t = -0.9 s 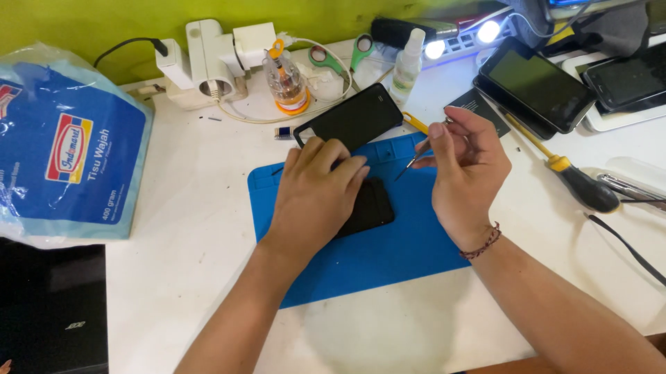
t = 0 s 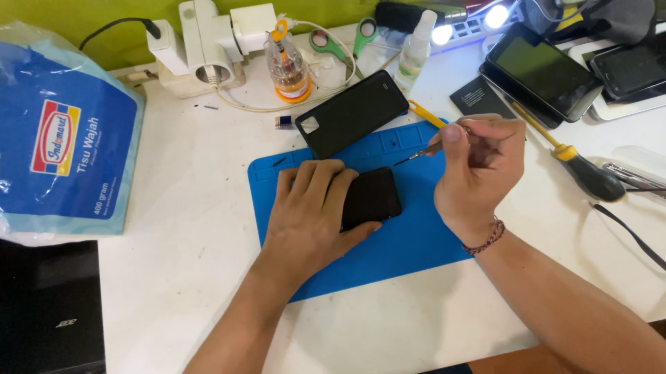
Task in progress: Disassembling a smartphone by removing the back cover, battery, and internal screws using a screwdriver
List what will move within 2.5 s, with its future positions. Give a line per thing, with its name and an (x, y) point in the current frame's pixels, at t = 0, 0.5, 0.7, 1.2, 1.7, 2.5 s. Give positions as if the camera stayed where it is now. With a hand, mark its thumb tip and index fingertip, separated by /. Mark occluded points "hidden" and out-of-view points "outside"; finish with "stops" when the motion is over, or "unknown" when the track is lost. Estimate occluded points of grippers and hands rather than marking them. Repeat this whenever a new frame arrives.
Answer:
thin metal precision screwdriver: (429, 150) (431, 160) (427, 164) (424, 165) (407, 165) (391, 159)
right hand: (456, 124)/(470, 130) (455, 142)/(471, 148) (441, 152)/(467, 158) (438, 152)/(462, 158) (405, 157)/(425, 155) (391, 147)/(394, 140)

